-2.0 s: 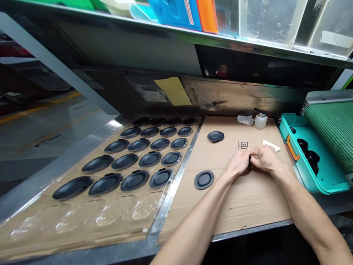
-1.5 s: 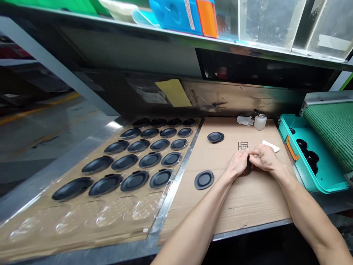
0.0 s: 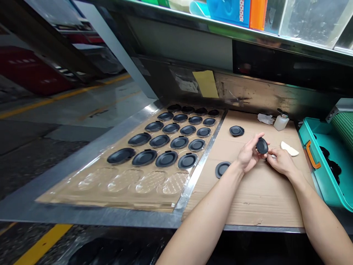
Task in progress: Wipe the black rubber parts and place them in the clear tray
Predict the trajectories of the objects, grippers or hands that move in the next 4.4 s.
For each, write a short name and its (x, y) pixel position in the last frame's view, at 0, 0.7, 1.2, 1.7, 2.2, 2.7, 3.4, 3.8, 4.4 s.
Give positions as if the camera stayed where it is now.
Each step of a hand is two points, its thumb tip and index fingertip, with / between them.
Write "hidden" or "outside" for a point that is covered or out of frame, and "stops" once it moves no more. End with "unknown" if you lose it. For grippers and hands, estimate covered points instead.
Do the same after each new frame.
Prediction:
black round rubber part: (262, 146) (265, 151) (258, 154) (243, 168) (228, 168) (225, 167) hidden hidden (223, 167)
left hand: (262, 137)/(264, 134) (275, 154)/(266, 137) (265, 156)/(259, 150) (247, 175)/(245, 160) (231, 176)/(232, 161) (227, 175)/(233, 163) (316, 155)/(309, 153) unknown

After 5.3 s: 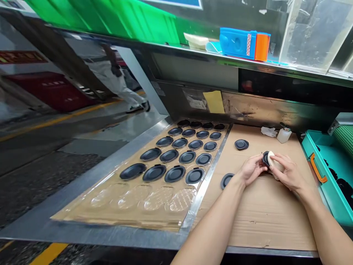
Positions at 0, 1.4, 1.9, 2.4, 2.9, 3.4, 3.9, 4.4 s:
black round rubber part: (266, 159) (264, 162) (263, 158) (260, 163) (264, 161) (262, 156) (263, 158) (264, 165)
cream half-round sponge: (271, 158) (274, 150) (267, 162) (265, 160) (288, 159) (291, 160) stops
twisted white cloth: (288, 182) (288, 182) (288, 182) (288, 182) (288, 182) (272, 171) (274, 159) (273, 161)
left hand: (265, 154)/(269, 156) (260, 154)/(268, 154) (260, 153)/(269, 153) (261, 154)/(270, 154) (262, 154)/(268, 151) (272, 161)/(259, 143) (269, 155)/(265, 150) (263, 154)/(271, 163)
right hand: (273, 167)/(269, 157) (270, 158)/(267, 151) (264, 164)/(264, 158) (265, 162)/(266, 157) (287, 158)/(288, 157) (274, 172)/(274, 176) (275, 161)/(271, 160) (273, 162)/(270, 160)

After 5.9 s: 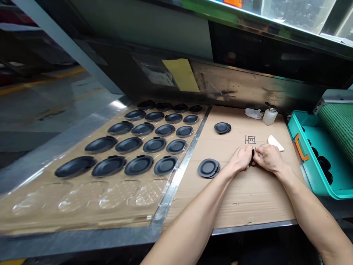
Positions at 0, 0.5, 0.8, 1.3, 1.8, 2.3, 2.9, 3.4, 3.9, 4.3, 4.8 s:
black round rubber part: (252, 157) (253, 160) (254, 160) (245, 151) (242, 146) (250, 151) (255, 157) (254, 158) (246, 149) (250, 147) (250, 146)
twisted white cloth: hidden hidden hidden (280, 169) (272, 171) hidden hidden hidden (269, 166) stops
left hand: (252, 148)/(254, 163) (252, 149)/(254, 164) (253, 150)/(255, 165) (243, 143)/(253, 149) (238, 141)/(250, 143) (245, 142)/(256, 147) (252, 142)/(258, 161) (254, 143)/(259, 162) (240, 141)/(254, 147) (252, 138)/(250, 137) (259, 151)/(248, 134)
right hand: (256, 154)/(257, 159) (256, 153)/(257, 159) (256, 154)/(258, 160) (261, 153)/(261, 159) (258, 155)/(256, 159) (256, 147)/(253, 146) (256, 149)/(255, 153) (257, 151)/(256, 154) (260, 148)/(262, 156) (268, 144)/(270, 140) (268, 144)/(269, 140)

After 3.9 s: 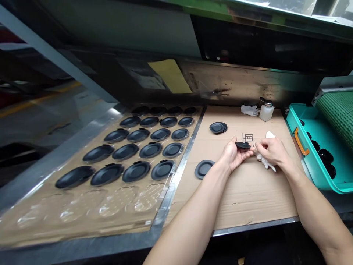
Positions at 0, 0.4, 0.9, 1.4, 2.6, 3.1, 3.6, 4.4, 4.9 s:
stack of black rubber parts: (218, 128) (218, 128) (218, 128) (218, 128) hidden hidden (237, 239) (234, 229) (238, 225)
left hand: (236, 138)/(251, 143) (247, 134)/(246, 134) (255, 147)/(243, 131) (245, 141)/(239, 136) unknown
right hand: (257, 144)/(260, 152) (266, 140)/(268, 135) (266, 140)/(267, 135) (266, 140)/(267, 136) (269, 140)/(272, 132) outside outside outside outside

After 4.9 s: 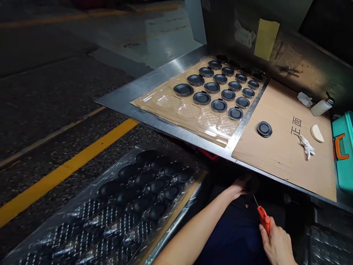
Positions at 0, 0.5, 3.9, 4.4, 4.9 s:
orange air blow gun: (264, 219) (264, 219) hidden hidden outside
clear plastic tray: (210, 93) (210, 93) (210, 93) (202, 89) (200, 90)
left hand: (252, 174)/(251, 179) (250, 173)/(250, 180) (225, 129)/(223, 115) (228, 132)/(222, 111) (225, 128)/(219, 109)

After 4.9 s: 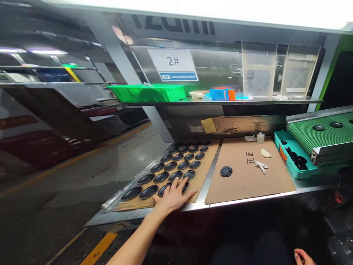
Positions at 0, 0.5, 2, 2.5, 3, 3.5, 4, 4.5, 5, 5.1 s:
black round rubber part: hidden hidden (281, 131) (238, 151) (242, 154) (242, 153) (243, 154) stops
cream half-round sponge: (266, 153) (266, 153) hidden (244, 162) (245, 149) (245, 149) (245, 151) (251, 151) (247, 158) (251, 158)
left hand: (194, 188)/(186, 177) (233, 176)/(227, 162) (285, 130)/(283, 129) (239, 148)/(237, 146) (241, 149)/(244, 148) (240, 149)/(246, 147) (243, 151)/(248, 149) (240, 150)/(245, 148) (243, 150)/(248, 150) (243, 150)/(248, 150)

